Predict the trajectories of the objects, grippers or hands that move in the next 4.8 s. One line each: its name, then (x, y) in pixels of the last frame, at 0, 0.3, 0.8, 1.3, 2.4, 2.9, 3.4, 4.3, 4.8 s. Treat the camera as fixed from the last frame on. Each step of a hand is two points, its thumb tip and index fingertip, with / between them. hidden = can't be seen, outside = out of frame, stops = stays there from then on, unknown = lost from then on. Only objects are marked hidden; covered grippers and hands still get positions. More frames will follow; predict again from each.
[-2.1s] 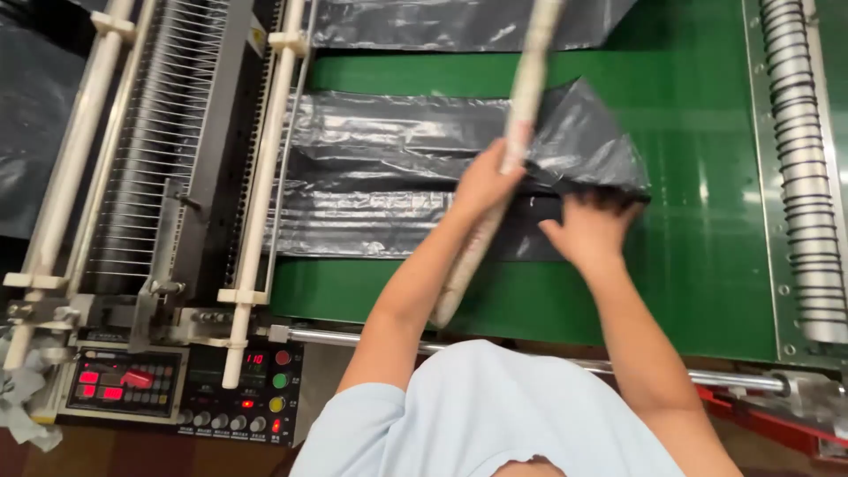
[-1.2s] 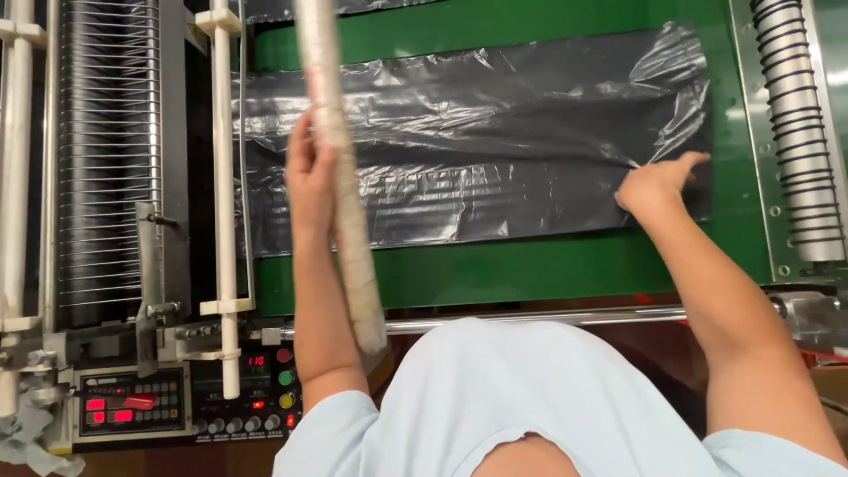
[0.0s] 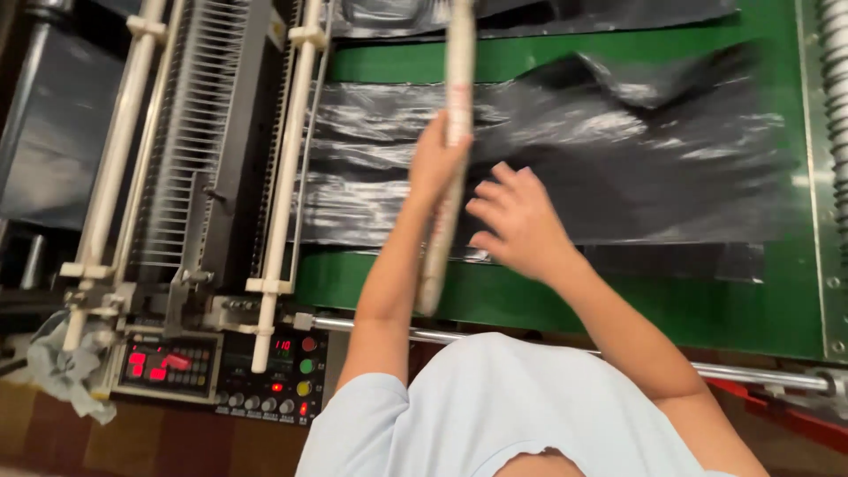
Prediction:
long white wrapped stick: (458, 113) (578, 126) (470, 119) (335, 126) (588, 116) (592, 69) (494, 97) (509, 96) (337, 113)
left hand: (470, 135)/(447, 110) (579, 160)/(565, 124) (472, 132)/(457, 96) (339, 137)/(326, 114) (597, 130)/(577, 103) (588, 87)/(589, 69) (505, 118)/(483, 98) (512, 116)/(492, 84) (353, 135)/(319, 103)
right hand: (466, 240)/(470, 203) (612, 178)/(639, 154) (615, 189)/(647, 171) (479, 248)/(472, 212) (620, 176)/(648, 166) (619, 164)/(633, 179) (487, 200)/(499, 199) (606, 163)/(641, 125) (403, 290)/(384, 235)

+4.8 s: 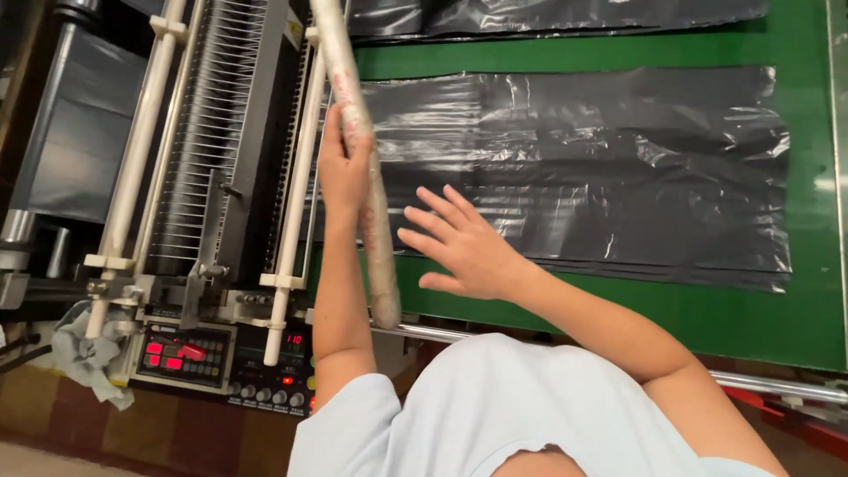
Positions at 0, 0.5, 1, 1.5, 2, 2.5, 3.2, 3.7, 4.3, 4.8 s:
long white wrapped stick: (352, 113) (604, 129) (578, 116) (343, 115) (541, 117) (606, 130) (325, 130) (558, 130) (548, 113) (330, 124)
left hand: (367, 135)/(334, 103) (606, 162)/(595, 126) (575, 143)/(564, 106) (360, 140)/(329, 112) (548, 142)/(530, 113) (603, 152)/(597, 116) (335, 150)/(303, 122) (561, 155)/(549, 121) (543, 146)/(535, 104) (349, 149)/(316, 118)
right hand: (414, 291)/(397, 236) (631, 170)/(665, 149) (636, 186)/(671, 163) (446, 266)/(442, 222) (544, 178)/(569, 150) (639, 185)/(678, 162) (424, 308)/(402, 257) (551, 192)/(583, 161) (601, 199)/(630, 170) (456, 243)/(455, 192)

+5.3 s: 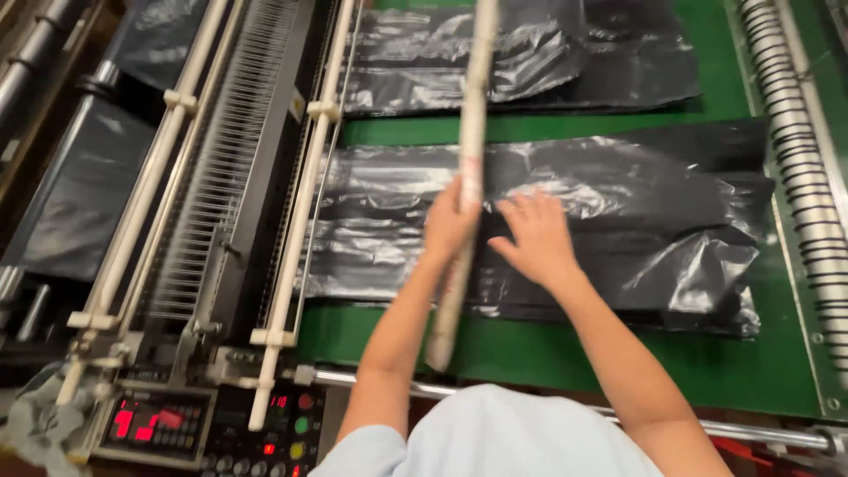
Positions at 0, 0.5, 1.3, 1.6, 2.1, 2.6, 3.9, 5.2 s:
long white wrapped stick: (470, 175) (563, 176) (326, 197) (432, 170) (569, 185) (409, 167) (518, 186) (395, 175)
left hand: (480, 202)/(461, 179) (564, 201)/(551, 173) (337, 223)/(311, 199) (441, 194)/(421, 170) (574, 205)/(558, 178) (415, 199)/(398, 162) (514, 217)/(511, 187) (399, 203)/(385, 183)
right hand: (491, 242)/(500, 204) (623, 229)/(655, 213) (421, 336)/(406, 282) (457, 268)/(456, 232) (635, 231)/(668, 215) (539, 243)/(550, 213) (603, 244)/(637, 229) (510, 278)/(507, 262)

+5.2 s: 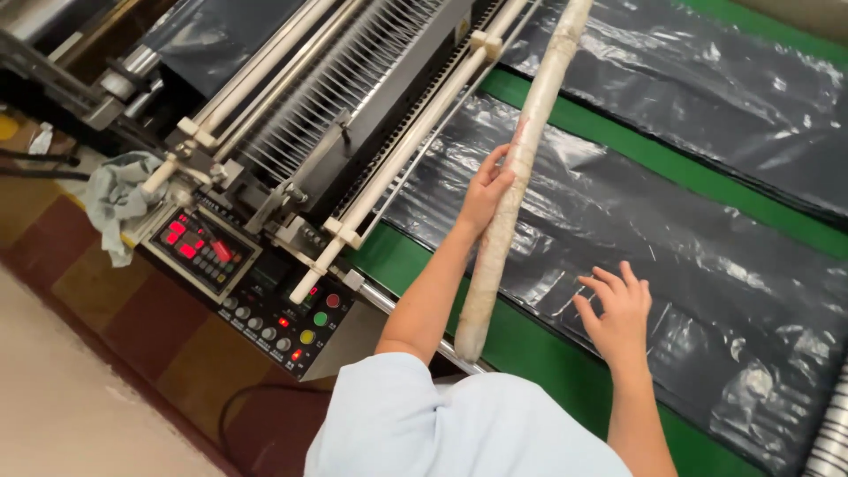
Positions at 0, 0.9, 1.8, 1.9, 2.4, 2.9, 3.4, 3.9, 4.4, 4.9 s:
long white wrapped stick: (525, 143) (509, 140) (524, 129) (541, 143) (731, 292) (600, 180) (447, 119) (443, 104) (616, 203) (637, 214)
left hand: (513, 172)/(510, 146) (497, 167)/(494, 142) (524, 156)/(513, 119) (543, 162)/(532, 126) (720, 313)/(726, 278) (588, 211)/(596, 166) (444, 148)/(434, 111) (446, 141)/(431, 101) (605, 233)/(602, 197) (612, 241)/(621, 203)
right hand: (575, 297)/(580, 281) (577, 293)/(582, 280) (534, 317)/(539, 292) (541, 321)/(547, 298) (610, 350)/(626, 367) (635, 357)/(651, 335) (639, 363)/(654, 349) (523, 322)/(523, 303) (584, 288)/(614, 268) (638, 326)/(679, 311)

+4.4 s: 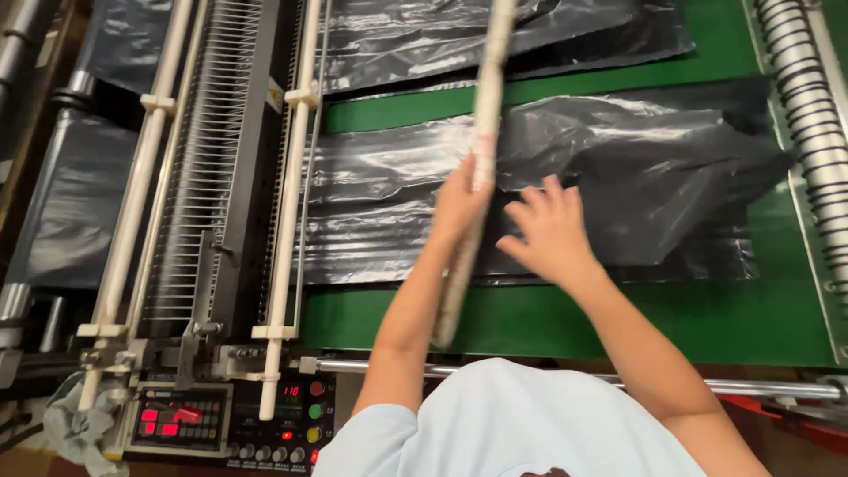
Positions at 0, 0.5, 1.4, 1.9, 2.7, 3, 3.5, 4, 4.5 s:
long white wrapped stick: (485, 154) (498, 155) (325, 174) (541, 162) (302, 180) (310, 182) (535, 163) (457, 147) (288, 194)
left hand: (492, 183)/(473, 155) (494, 189)/(483, 154) (338, 187)/(311, 162) (542, 192)/(535, 162) (320, 205)/(287, 178) (327, 206)/(294, 181) (539, 193)/(526, 163) (457, 177)/(448, 143) (309, 219)/(275, 195)
right hand: (500, 241)/(510, 210) (574, 238)/(598, 204) (429, 322)/(407, 287) (600, 208)/(646, 191) (441, 290)/(437, 262) (410, 336)/(395, 303) (599, 197)/(628, 173) (604, 179)/(640, 154) (415, 329)/(403, 289)

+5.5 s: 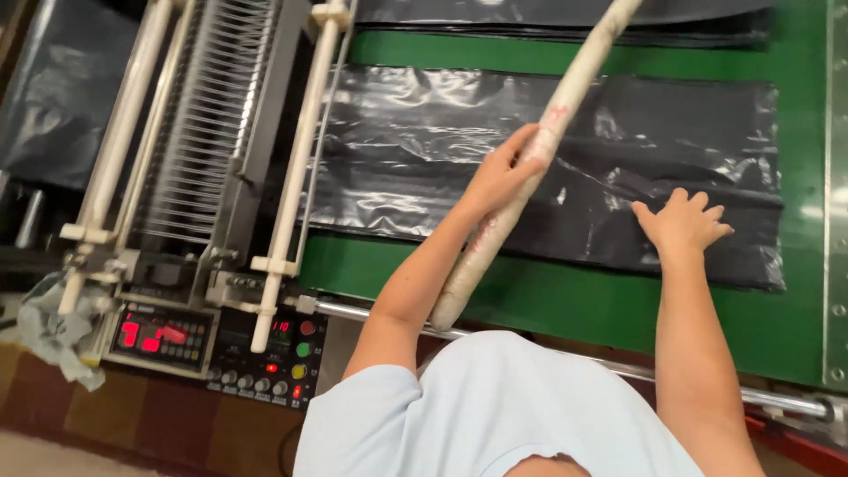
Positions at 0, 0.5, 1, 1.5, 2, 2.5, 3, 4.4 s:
long white wrapped stick: (550, 130) (309, 126) (374, 129) (572, 139) (396, 117) (326, 135) (577, 145) (461, 117)
left hand: (540, 165)/(539, 128) (327, 153)/(301, 117) (388, 157)/(363, 125) (568, 174)/(558, 137) (406, 158)/(384, 115) (343, 164)/(311, 128) (575, 178)/(567, 141) (470, 152)/(453, 113)
right hand: (635, 203)/(680, 200) (449, 258)/(444, 215) (446, 258)/(447, 216) (687, 204)/(741, 193) (588, 184)/(618, 160) (421, 296)/(416, 252) (637, 179)/(669, 151) (506, 232)/(512, 202)

